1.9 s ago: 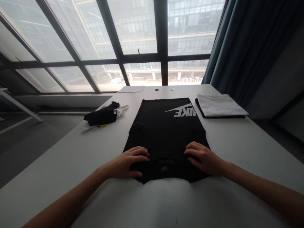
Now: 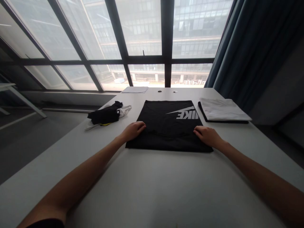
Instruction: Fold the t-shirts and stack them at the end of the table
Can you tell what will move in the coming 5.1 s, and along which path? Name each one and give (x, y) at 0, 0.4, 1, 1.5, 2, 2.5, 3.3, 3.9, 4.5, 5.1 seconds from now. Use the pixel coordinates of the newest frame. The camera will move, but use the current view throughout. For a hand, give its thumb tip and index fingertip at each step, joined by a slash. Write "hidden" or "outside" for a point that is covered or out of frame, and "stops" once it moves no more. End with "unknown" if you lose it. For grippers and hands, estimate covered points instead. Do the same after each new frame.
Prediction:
black Nike t-shirt: (169, 126) (169, 126) (169, 122) (169, 120) (169, 120) (169, 120) (170, 122) (170, 121) (170, 120) (168, 123)
left hand: (146, 127)/(145, 129) (137, 136)/(133, 138) (141, 121)/(138, 123) (142, 119)/(140, 121) (141, 120)/(141, 120) (142, 119)/(141, 120) (143, 120)/(142, 120) (143, 118)/(143, 115) (157, 130)/(156, 122) (147, 132)/(145, 125)
right hand: (195, 132)/(196, 133) (200, 137)/(201, 138) (197, 120)/(196, 121) (195, 119)/(195, 119) (203, 122)/(202, 121) (204, 131)/(204, 126) (197, 121)/(198, 120) (195, 118)/(195, 118) (181, 130)/(182, 123) (190, 132)/(192, 125)

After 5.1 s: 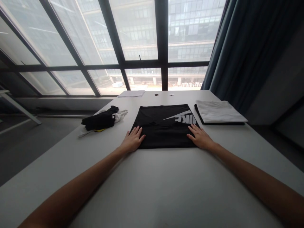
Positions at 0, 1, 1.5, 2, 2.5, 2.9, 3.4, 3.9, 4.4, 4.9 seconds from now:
black Nike t-shirt: (164, 127) (162, 137) (161, 136) (160, 136) (160, 137) (161, 136) (162, 138) (167, 147) stops
left hand: (144, 136)/(142, 129) (129, 136)/(129, 135) (147, 151)/(150, 140) (146, 148)/(149, 138) (141, 145)/(142, 136) (141, 145)/(142, 136) (141, 147)/(142, 137) (138, 165)/(144, 150) (118, 185)/(130, 169) (110, 178)/(126, 170)
right hand: (187, 135)/(189, 127) (191, 126)/(191, 128) (164, 151)/(162, 139) (187, 135)/(185, 128) (182, 140)/(182, 132) (188, 136)/(187, 129) (190, 140)/(189, 132) (199, 155)/(193, 143) (216, 188)/(202, 170) (223, 178)/(210, 173)

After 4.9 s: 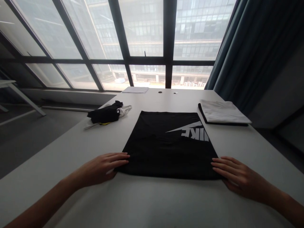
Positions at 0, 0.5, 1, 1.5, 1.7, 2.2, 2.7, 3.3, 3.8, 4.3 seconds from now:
black Nike t-shirt: (170, 144) (169, 144) (170, 137) (169, 137) (169, 137) (169, 137) (167, 135) stops
left hand: (114, 169)/(130, 163) (116, 163)/(123, 163) (133, 123)/(133, 123) (138, 122)/(135, 126) (139, 122)/(137, 125) (146, 123)/(146, 116) (197, 133)/(199, 127) (195, 135)/(197, 127) (193, 133)/(196, 126) (190, 132)/(193, 125)
right hand: (224, 176)/(211, 171) (229, 169)/(220, 165) (208, 121)/(207, 119) (199, 121)/(199, 120) (198, 122)/(198, 121) (204, 122)/(203, 122) (216, 142)/(213, 136) (206, 137)/(203, 127) (193, 128)/(193, 123) (191, 131)/(190, 123)

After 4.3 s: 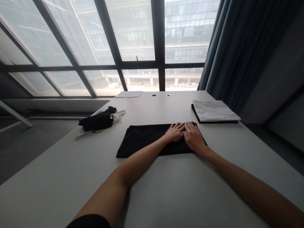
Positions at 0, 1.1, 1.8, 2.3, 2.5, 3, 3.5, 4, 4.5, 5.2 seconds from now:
black Nike t-shirt: (161, 139) (162, 138) (164, 138) (163, 138) (163, 137) (163, 136) (167, 138) stops
right hand: (186, 132)/(185, 124) (191, 136)/(190, 128) (187, 128)/(187, 122) (187, 128)/(187, 123) (187, 128)/(188, 123) (185, 130)/(183, 124) (183, 130)/(184, 124) (175, 135)/(174, 127) (175, 137)/(175, 129) (187, 129)/(189, 123)

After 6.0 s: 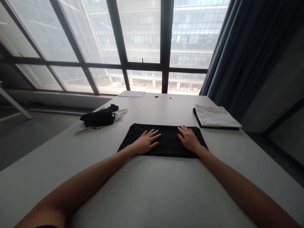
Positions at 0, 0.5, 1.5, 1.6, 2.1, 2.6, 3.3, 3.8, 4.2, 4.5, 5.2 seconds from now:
black Nike t-shirt: (164, 141) (164, 140) (160, 142) (160, 142) (159, 142) (158, 142) (159, 143) (159, 143) (160, 143) (160, 143) (151, 143)
right hand: (179, 135)/(178, 128) (186, 133)/(188, 127) (171, 144)/(170, 135) (173, 141)/(172, 133) (185, 132)/(186, 127) (185, 132)/(186, 127) (190, 130)/(189, 126) (193, 129)/(194, 129) (192, 133)/(194, 135) (188, 131)/(188, 130) (177, 126)/(172, 129)

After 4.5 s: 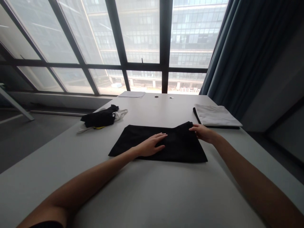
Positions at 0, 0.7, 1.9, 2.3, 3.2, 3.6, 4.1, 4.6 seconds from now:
black Nike t-shirt: (160, 142) (151, 143) (152, 140) (148, 144) (145, 145) (144, 145) (145, 145) (165, 145)
left hand: (165, 147)/(169, 135) (167, 140)/(160, 124) (150, 129)/(146, 114) (135, 143)/(136, 128) (134, 141)/(131, 128) (130, 140)/(130, 129) (144, 146)/(142, 135) (165, 145)/(164, 134)
right hand: (188, 130)/(188, 129) (177, 126)/(172, 128) (176, 145)/(170, 131) (173, 149)/(163, 137) (172, 151)/(160, 143) (172, 153)/(159, 145) (170, 154)/(157, 151) (183, 153)/(175, 146)

